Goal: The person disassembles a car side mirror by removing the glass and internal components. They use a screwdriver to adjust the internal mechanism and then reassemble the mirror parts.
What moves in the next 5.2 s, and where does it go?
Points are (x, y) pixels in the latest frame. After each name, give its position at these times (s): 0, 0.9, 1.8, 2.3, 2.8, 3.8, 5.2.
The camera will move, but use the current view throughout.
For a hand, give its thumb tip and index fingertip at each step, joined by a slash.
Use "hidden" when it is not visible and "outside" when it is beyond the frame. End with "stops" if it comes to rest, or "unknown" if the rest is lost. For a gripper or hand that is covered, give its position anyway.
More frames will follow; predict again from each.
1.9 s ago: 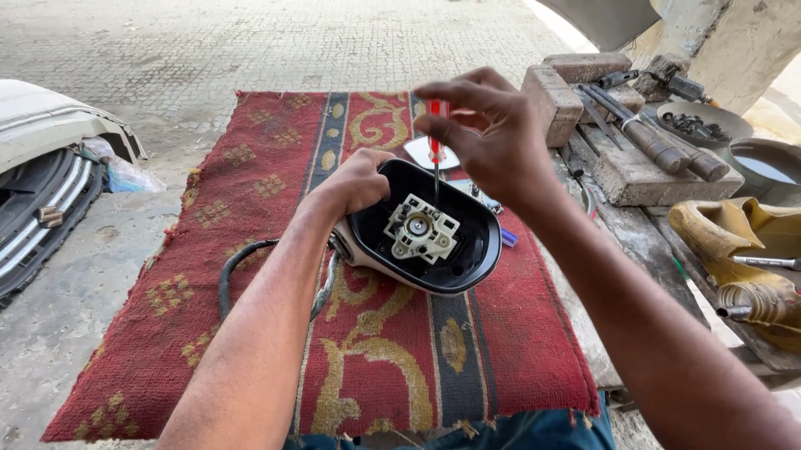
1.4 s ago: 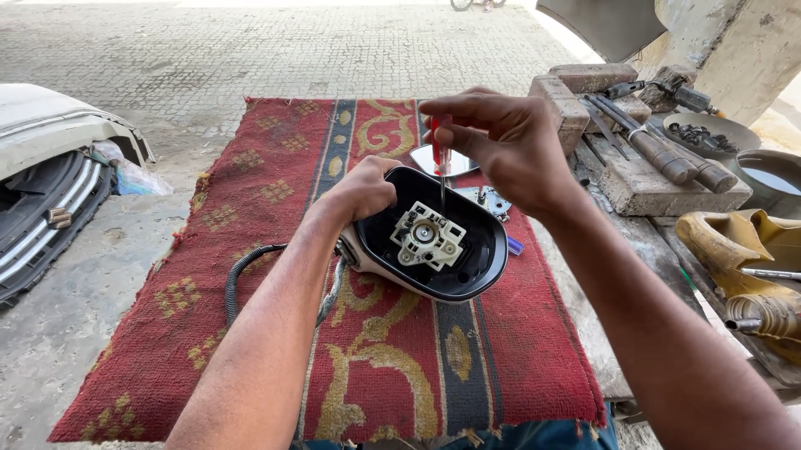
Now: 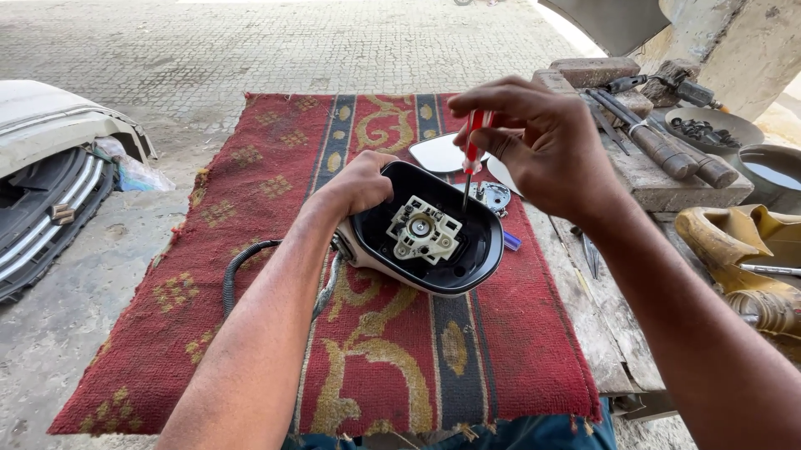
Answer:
red-handled screwdriver: (472, 155) (476, 166) (472, 195) (469, 167) (471, 166) (488, 160) (469, 161)
left hand: (386, 195)/(400, 192) (385, 196)/(399, 193) (382, 201)/(407, 193) (388, 198)/(403, 193) (387, 200)/(406, 192) (400, 209)/(419, 198) (384, 201)/(406, 190)
right hand: (469, 137)/(450, 106) (469, 148)/(463, 115) (469, 110)/(467, 162) (442, 138)/(457, 85) (458, 148)/(457, 110) (477, 138)/(480, 97) (462, 131)/(453, 102)

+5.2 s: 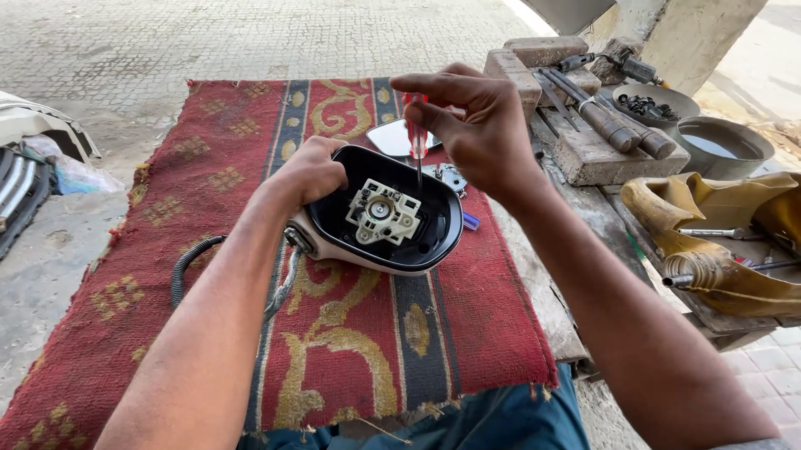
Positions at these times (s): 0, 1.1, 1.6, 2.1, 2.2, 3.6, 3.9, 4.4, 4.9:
red-handled screwdriver: (417, 140) (423, 137) (418, 134) (417, 134) (419, 136) (453, 91) (428, 170) (426, 180) (435, 155)
right hand: (407, 110)/(396, 78) (405, 103)/(410, 88) (415, 102)/(398, 73) (397, 114)/(398, 79) (397, 114)/(401, 76) (453, 79)/(416, 56) (428, 188)/(414, 194) (422, 197)/(406, 202) (412, 184)/(404, 180)

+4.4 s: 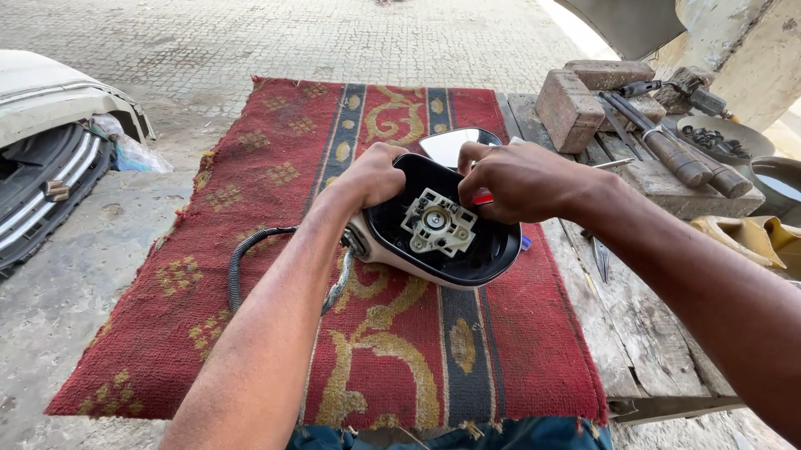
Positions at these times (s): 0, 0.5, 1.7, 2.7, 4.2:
car side mirror housing: (438, 221) (438, 223) (438, 224) (439, 225) (443, 241)
red-handled screwdriver: (491, 196) (507, 173) (466, 187) (523, 126) (516, 220)
left hand: (400, 187)/(427, 188) (400, 186)/(423, 185) (400, 189)/(429, 185) (402, 186)/(424, 184) (392, 201)/(416, 198)
right hand: (484, 212)/(467, 216) (479, 199)/(471, 195) (458, 198)/(446, 208) (490, 154)/(487, 149) (495, 196)/(488, 174)

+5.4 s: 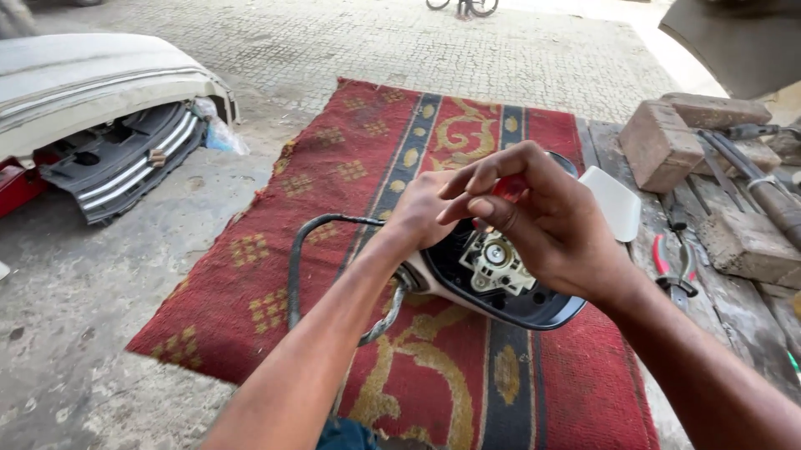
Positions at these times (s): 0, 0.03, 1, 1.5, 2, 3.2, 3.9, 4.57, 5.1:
car side mirror housing: (498, 259) (498, 259) (457, 231) (445, 218) (445, 216) (458, 218) stops
red-handled screwdriver: (493, 207) (496, 205) (535, 180) (519, 202) (525, 217) (547, 236) (525, 242) (541, 231) (536, 238)
left hand: (476, 193)/(475, 204) (473, 194)/(472, 205) (403, 193)/(424, 181) (392, 183)/(415, 178) (394, 184)/(419, 174) (407, 184)/(424, 183) (405, 183)/(413, 181) (405, 184)/(419, 182) (406, 183)/(420, 179)
right hand: (476, 208)/(477, 193) (477, 206)/(475, 191) (524, 187)/(541, 123) (515, 207)/(512, 165) (524, 227)/(506, 192) (541, 242)/(541, 208) (525, 223)/(549, 230) (520, 220)/(552, 198) (565, 190)/(529, 210)

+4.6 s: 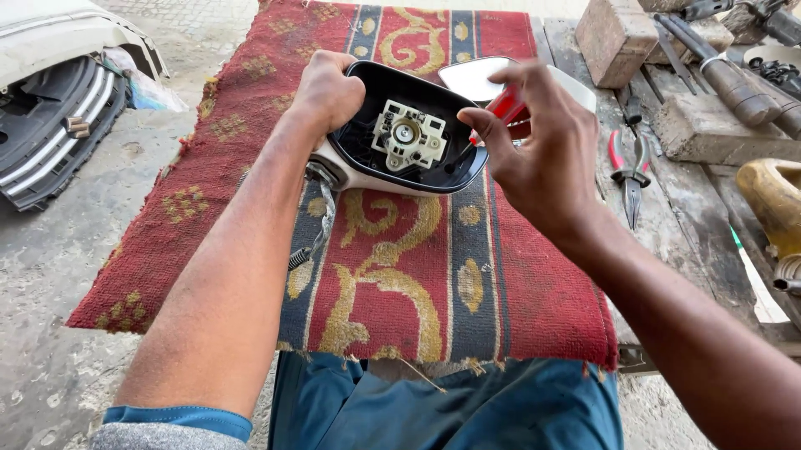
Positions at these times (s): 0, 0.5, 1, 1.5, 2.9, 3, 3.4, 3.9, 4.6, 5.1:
red-handled screwdriver: (488, 125) (482, 130) (470, 124) (473, 112) (486, 112) (491, 110) (488, 114) (488, 117) (486, 116) (484, 109)
left hand: (345, 102)/(359, 96) (346, 101)/(360, 94) (351, 101)/(379, 97) (352, 103)/(385, 95) stops
right hand: (465, 116)/(495, 84) (506, 67)/(472, 100) (449, 63)/(477, 109) (456, 125)/(449, 119) (477, 105)/(483, 45) (482, 99)/(489, 43) (485, 104)/(496, 43) (481, 100)/(506, 42) (485, 111)/(486, 53) (479, 97)/(485, 37)

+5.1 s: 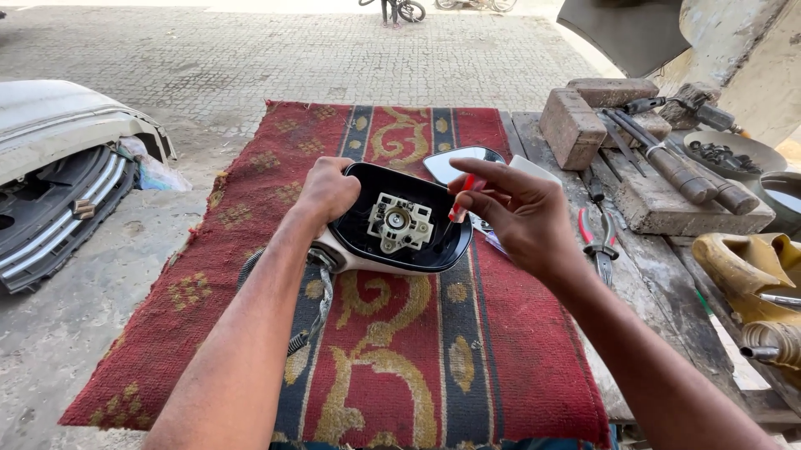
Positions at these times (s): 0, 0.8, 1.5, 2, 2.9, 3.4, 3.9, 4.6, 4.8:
left hand: (351, 194)/(375, 187) (351, 194)/(375, 185) (351, 195)/(376, 186) (351, 193)/(375, 187) (348, 194)/(374, 186) (350, 194)/(375, 185) (349, 192)/(373, 185) (346, 194)/(355, 190) (346, 194)/(356, 191)
right hand: (455, 200)/(455, 156) (451, 194)/(447, 156) (454, 203)/(451, 165) (456, 191)/(452, 155) (448, 187)/(454, 151) (458, 176)/(454, 154) (450, 176)/(443, 155) (462, 174)/(450, 144) (452, 174)/(447, 158)

